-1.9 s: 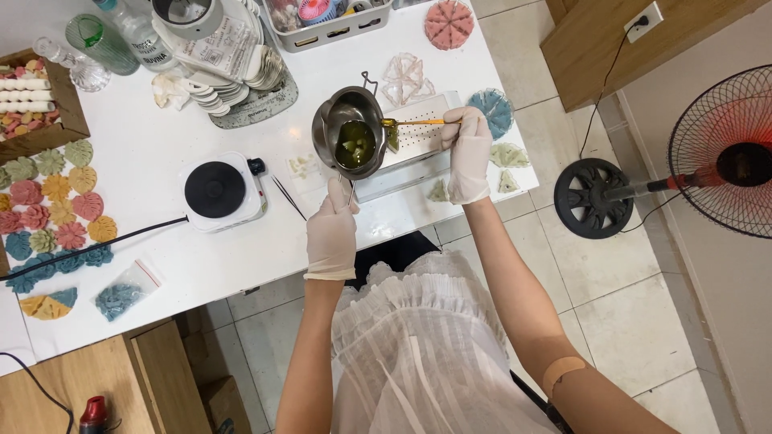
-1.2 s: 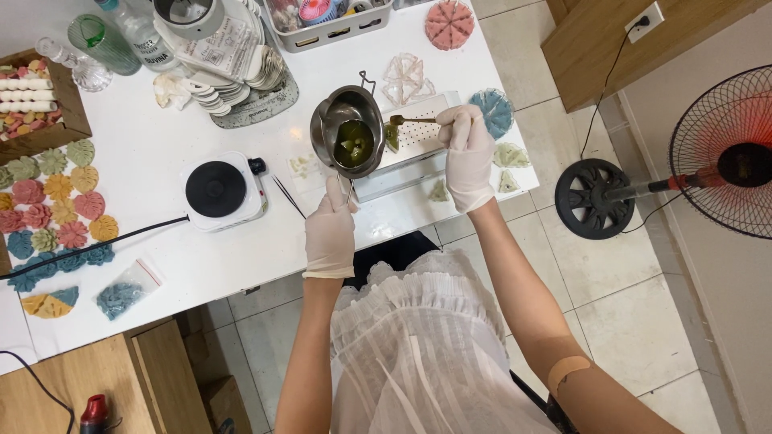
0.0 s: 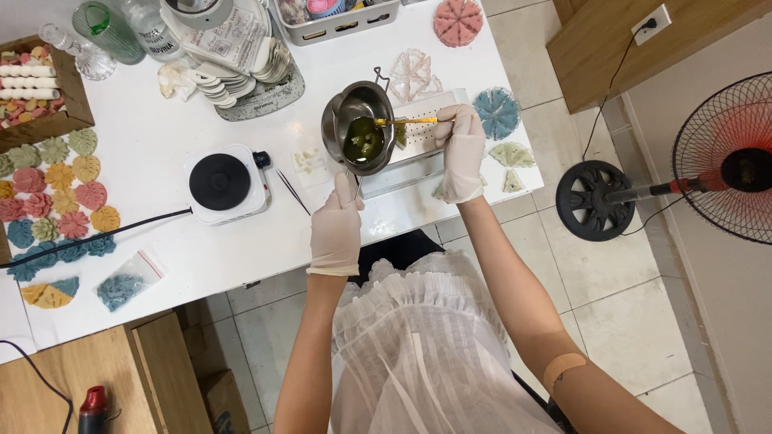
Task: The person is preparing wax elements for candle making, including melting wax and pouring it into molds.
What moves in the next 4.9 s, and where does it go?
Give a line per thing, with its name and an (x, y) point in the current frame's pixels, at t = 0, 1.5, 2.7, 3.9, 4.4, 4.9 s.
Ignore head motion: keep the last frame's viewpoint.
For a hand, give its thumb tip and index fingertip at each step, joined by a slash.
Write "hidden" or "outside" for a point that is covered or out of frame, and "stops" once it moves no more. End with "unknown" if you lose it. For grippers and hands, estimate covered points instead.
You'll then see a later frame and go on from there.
small gold spoon: (410, 121) (405, 117) (433, 118) (400, 128) (412, 117) (433, 119)
right hand: (462, 110)/(444, 118) (447, 105)/(430, 115) (485, 108)/(467, 117) (441, 112)/(425, 123) (464, 106)/(447, 113) (483, 109)/(464, 117)

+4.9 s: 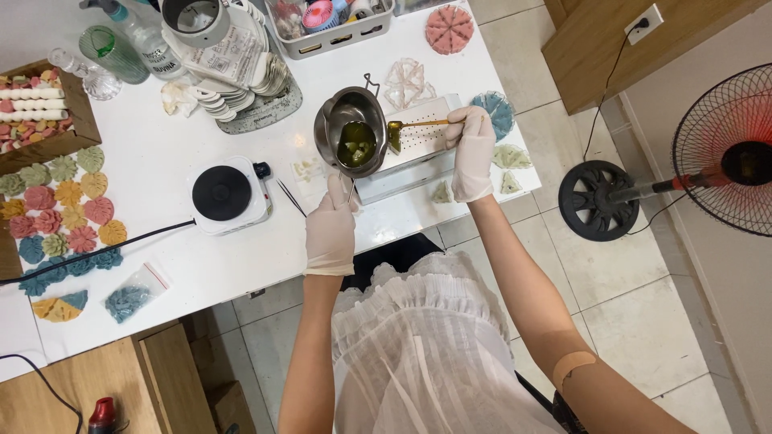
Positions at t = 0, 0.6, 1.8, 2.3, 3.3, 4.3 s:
small gold spoon: (423, 123) (419, 127) (417, 122) (425, 122) (392, 132) (426, 125)
right hand: (471, 111)/(454, 119) (445, 122)/(434, 129) (465, 112)/(449, 119) (469, 112)/(451, 122) (429, 116)/(415, 127) (475, 115)/(459, 122)

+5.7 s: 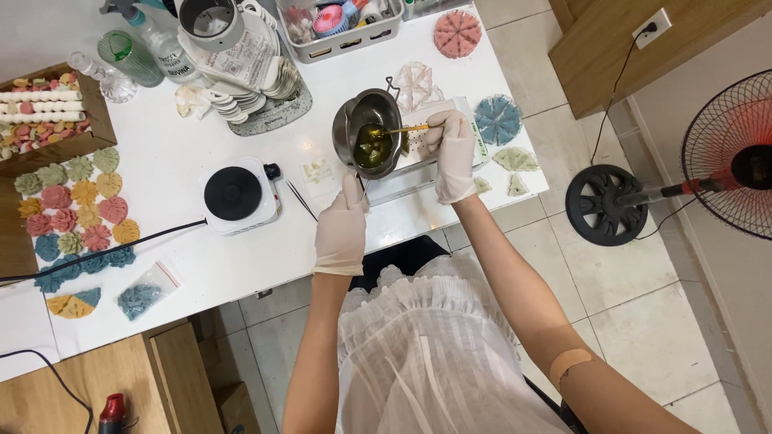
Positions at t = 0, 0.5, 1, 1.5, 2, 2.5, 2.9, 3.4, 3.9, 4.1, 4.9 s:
small gold spoon: (404, 129) (430, 126) (437, 126) (431, 123) (402, 134) (425, 124) (435, 125) (426, 131) (424, 117) (403, 126) (429, 126)
right hand: (449, 116)/(434, 124) (479, 113)/(462, 120) (481, 117)/(464, 125) (469, 112)/(454, 123) (445, 115)/(428, 125) (472, 111)/(456, 118) (482, 114)/(466, 121) (452, 127)/(445, 135) (472, 107)/(454, 117) (447, 112)/(430, 122) (476, 115)/(462, 121)

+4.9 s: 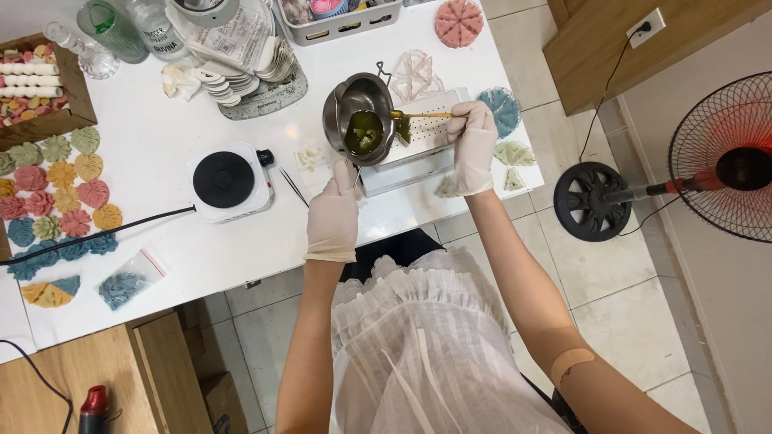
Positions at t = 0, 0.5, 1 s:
small gold spoon: (426, 115) (436, 115) (407, 112)
right hand: (473, 105)/(459, 111) (478, 106)/(463, 116) (453, 107)/(436, 115)

